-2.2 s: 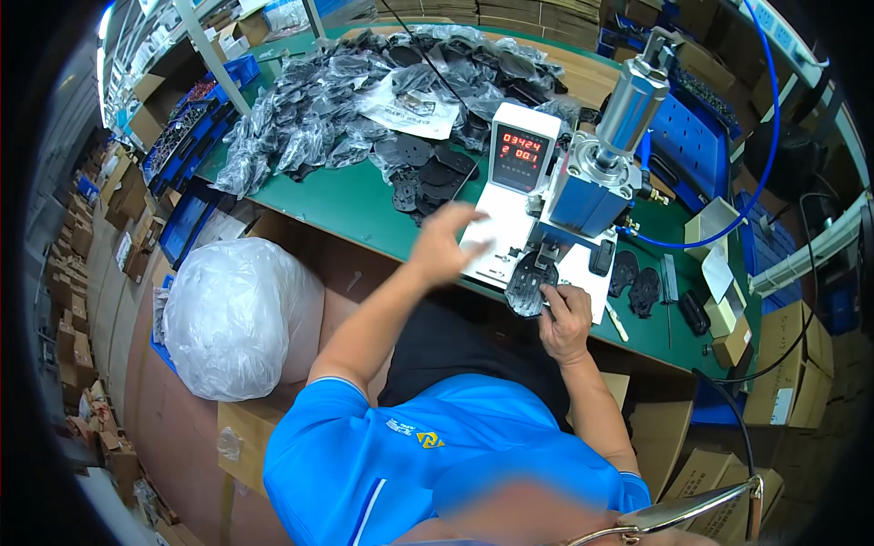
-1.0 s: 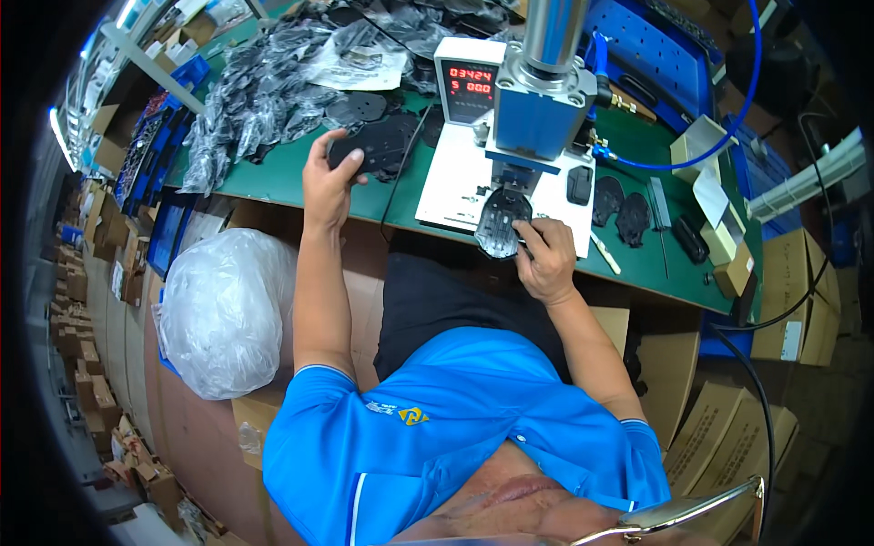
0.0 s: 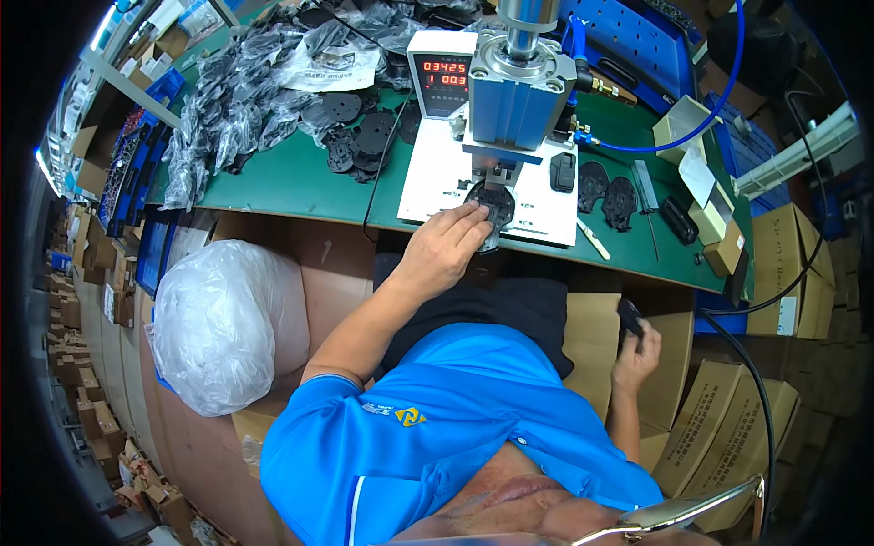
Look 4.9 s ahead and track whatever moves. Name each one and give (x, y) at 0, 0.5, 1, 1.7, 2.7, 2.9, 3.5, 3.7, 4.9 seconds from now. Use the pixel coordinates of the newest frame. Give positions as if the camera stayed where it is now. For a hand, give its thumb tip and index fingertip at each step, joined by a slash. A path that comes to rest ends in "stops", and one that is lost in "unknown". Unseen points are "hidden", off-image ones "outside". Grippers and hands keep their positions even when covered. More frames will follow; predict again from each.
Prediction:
black oval plastic plate: (630, 318) (632, 359) hidden hidden hidden hidden hidden hidden hidden
black oval plastic plate: (489, 213) (493, 214) (493, 212) (489, 215) (509, 215) (553, 254) (635, 374) hidden hidden
black oval plastic plate: hidden hidden hidden hidden (439, 214) (487, 214) (495, 212) (493, 212) (486, 215)
left hand: (472, 240)/(488, 223) (479, 241)/(492, 223) (479, 239)/(492, 223) (384, 148)/(357, 136) (424, 241)/(437, 220) (468, 241)/(484, 219) (481, 238)/(495, 216) (479, 240)/(494, 219) (387, 141)/(362, 116)
right hand: (632, 331)/(638, 319) (634, 361)/(648, 352) (537, 254)/(540, 229) (510, 238)/(503, 218) (524, 235)/(522, 218) (571, 271)/(569, 252) (637, 367)/(645, 362) (620, 332)/(630, 318) (507, 241)/(504, 217)

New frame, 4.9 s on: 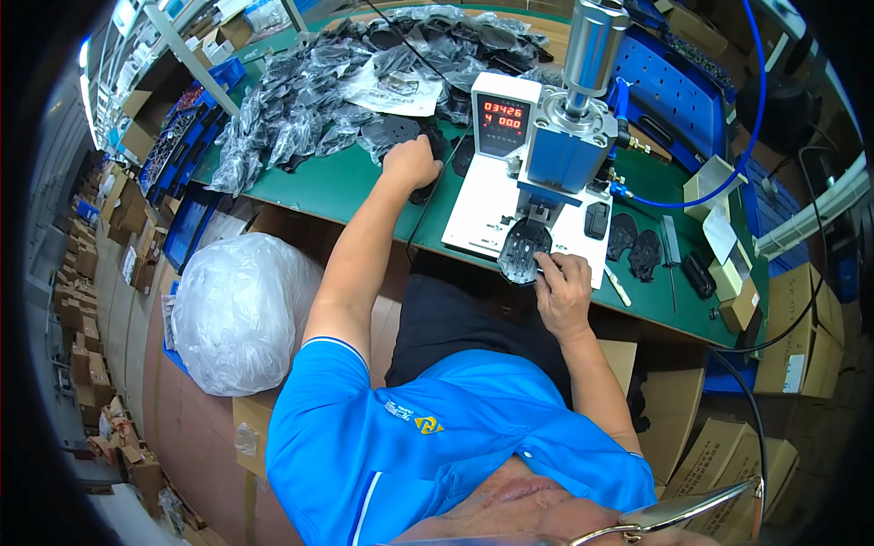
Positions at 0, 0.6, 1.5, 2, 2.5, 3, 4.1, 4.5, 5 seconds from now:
black oval plastic plate: (523, 251) (523, 252) (650, 385) (637, 421) hidden hidden hidden hidden hidden
black oval plastic plate: (429, 147) (402, 171) (527, 253) (524, 252) (520, 252) (528, 254) (524, 252) (536, 250) (645, 364)
black oval plastic plate: hidden hidden (397, 173) (397, 173) (397, 173) (397, 173) (376, 166) (489, 240) (526, 252)
left hand: (440, 169)/(420, 142) (401, 167)/(399, 156) (504, 268)/(522, 251) (495, 267)/(524, 251) (491, 267)/(521, 251) (500, 268)/(526, 251) (378, 182)/(372, 173) (461, 249)/(477, 238) (503, 260)/(522, 247)
right hand: (539, 279)/(539, 256) (537, 278)/(538, 255) (651, 391)/(658, 386) (637, 424)/(647, 421) (590, 321)/(597, 307) (542, 280)/(540, 252) (538, 277)/(537, 251) (549, 273)/(550, 250) (643, 376)/(652, 364)

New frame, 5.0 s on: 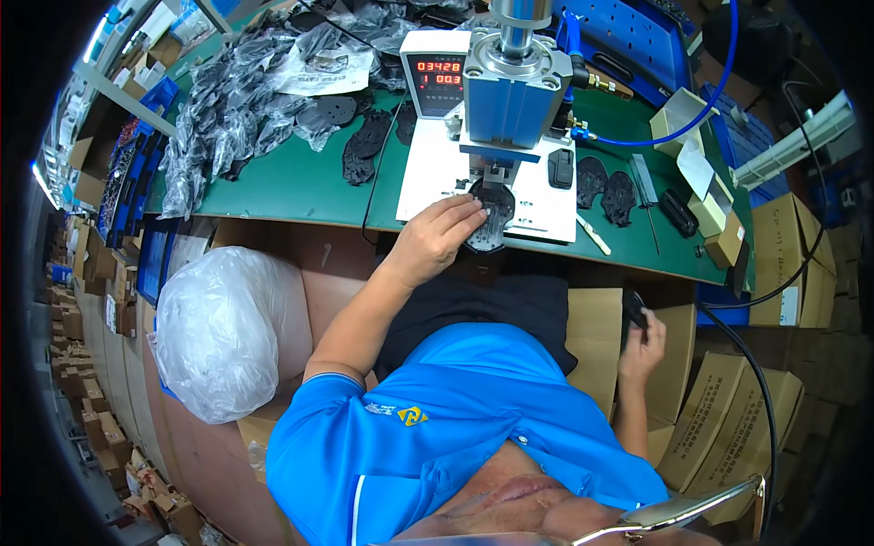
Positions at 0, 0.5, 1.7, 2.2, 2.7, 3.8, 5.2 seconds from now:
black oval plastic plate: (635, 310) (632, 348) hidden hidden hidden hidden hidden
black oval plastic plate: (488, 216) (492, 216) (491, 217) (476, 214) (475, 216) (657, 337) hidden
black oval plastic plate: (370, 134) (370, 134) (370, 134) (370, 134) (352, 112) (488, 220) (487, 217)
left hand: (465, 228)/(482, 211) (466, 232)/(487, 214) (469, 230)/(484, 215) (360, 136)/(353, 118) (346, 119)/(337, 124) (468, 230)/(487, 211) (462, 232)/(490, 208)
right hand: (635, 323)/(642, 309) (634, 351)/(651, 340) (513, 244)/(508, 221) (493, 236)/(490, 216) (489, 239)/(489, 219) (656, 343)/(660, 340) (511, 242)/(506, 219)

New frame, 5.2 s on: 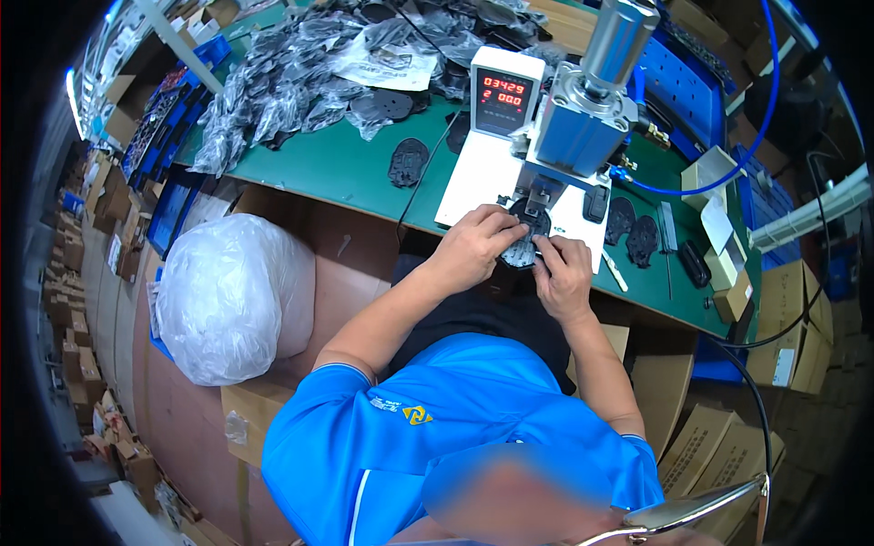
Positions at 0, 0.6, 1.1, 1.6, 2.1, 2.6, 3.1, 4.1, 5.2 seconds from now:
black oval plastic plate: (523, 233) (523, 234) (521, 233) (550, 256) (644, 372) (625, 418) hidden hidden hidden
black oval plastic plate: (408, 162) (383, 183) (383, 210) (501, 233) (527, 229) (527, 231) (526, 231) (524, 234) (544, 236)
black oval plastic plate: (457, 132) (457, 132) (457, 132) (457, 132) (457, 132) (457, 132) (457, 132) (458, 136) (390, 207)
left hand: (493, 244)/(524, 227) (392, 220)/(382, 181) (371, 233)/(379, 208) (475, 256)/(496, 234) (504, 249)/(523, 231) (505, 251)/(526, 231) (498, 254)/(526, 230) (451, 145)/(450, 131) (381, 226)/(385, 203)
right hand: (536, 262)/(536, 240) (536, 261)/(537, 239) (532, 259)/(533, 238) (569, 272)/(569, 260) (643, 382)/(644, 386) (622, 424)/(626, 427) (566, 285)/(572, 269) (541, 259)/(539, 238) (554, 250)/(556, 234)

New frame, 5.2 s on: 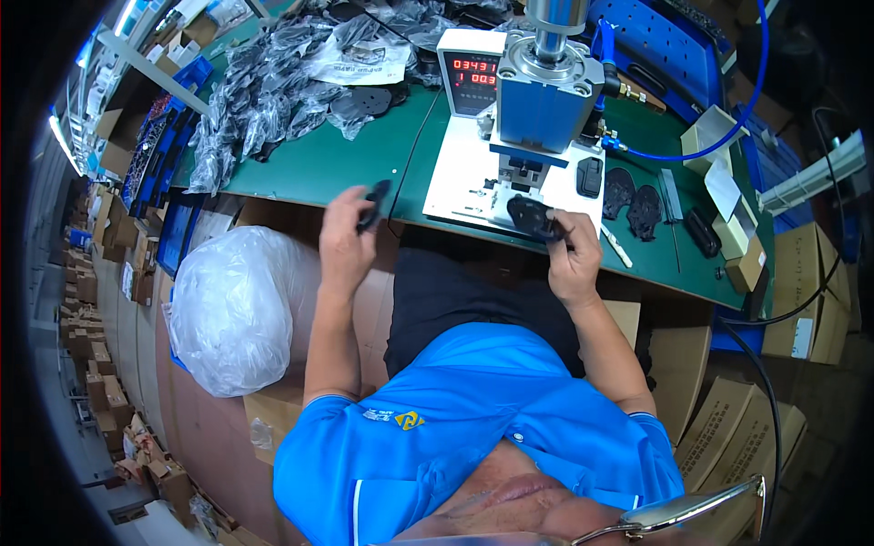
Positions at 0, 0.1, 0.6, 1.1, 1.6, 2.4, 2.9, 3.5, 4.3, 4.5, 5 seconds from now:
black oval plastic plate: (534, 218) (539, 249) (657, 348) hidden hidden hidden hidden hidden hidden hidden hidden
black oval plastic plate: (373, 206) (428, 214) (514, 214) (513, 216) (518, 215) (514, 219) (508, 218) (529, 217) (646, 383) (636, 392) hidden
black oval plastic plate: (366, 101) (366, 101) (366, 101) (366, 101) (366, 101) (373, 103) (357, 159) (463, 216) (513, 217) stops
left hand: (370, 225)/(370, 202) (415, 234)/(424, 214) (493, 237)/(511, 219) (495, 238)/(512, 220) (495, 244)/(515, 220) (391, 99)/(362, 95) (350, 162)/(349, 150) (441, 234)/(459, 215) (483, 239)/(509, 215) stops
right hand: (549, 231)/(548, 215) (558, 257)/(556, 240) (658, 355)/(663, 348) (651, 369)/(666, 358) (541, 248)/(539, 224) (533, 243)/(531, 222) (529, 238)/(525, 218) (544, 231)/(544, 213) (645, 384)/(652, 382) (631, 394)/(637, 394) (628, 335)/(632, 324)

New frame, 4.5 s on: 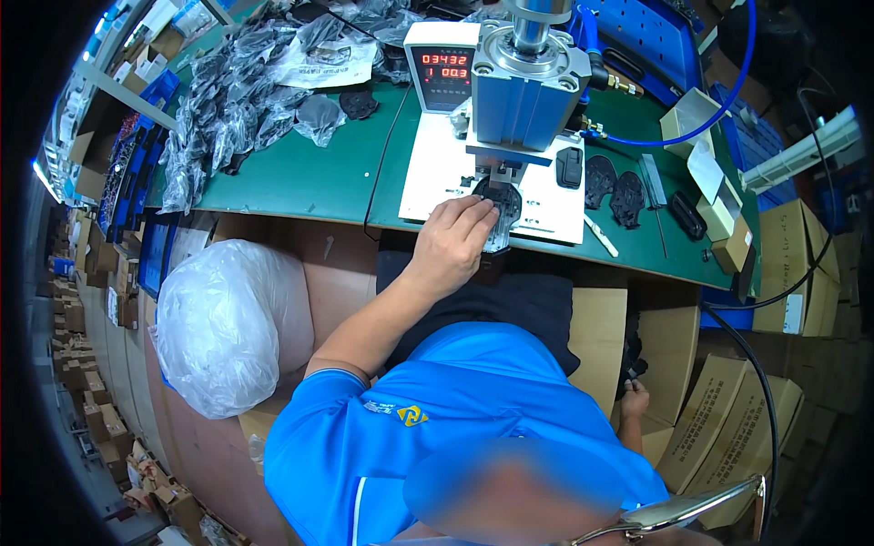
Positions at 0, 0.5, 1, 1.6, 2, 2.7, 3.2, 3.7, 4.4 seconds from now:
black oval plastic plate: (496, 214) (492, 211) (494, 211) (488, 212) (493, 215) (513, 207) (635, 313) (647, 348) hidden
black oval plastic plate: (358, 104) (358, 104) (358, 104) (357, 106) (351, 168) (405, 214) (492, 213) (493, 214) (478, 211)
left hand: (470, 237)/(494, 210) (470, 237)/(492, 210) (476, 234)/(494, 209) (377, 120)/(358, 98) (369, 194)/(357, 171) (399, 230)/(401, 207) (475, 236)/(489, 218) (478, 234)/(491, 216) (484, 235)/(496, 216)
right hand: (627, 380)/(633, 379) (620, 323)/(623, 312) (519, 235)/(515, 210) (512, 230)/(507, 208) (515, 234)/(511, 212) (528, 225)/(524, 205) (636, 326)/(643, 313) (646, 349)/(649, 351) (626, 331)/(628, 329)

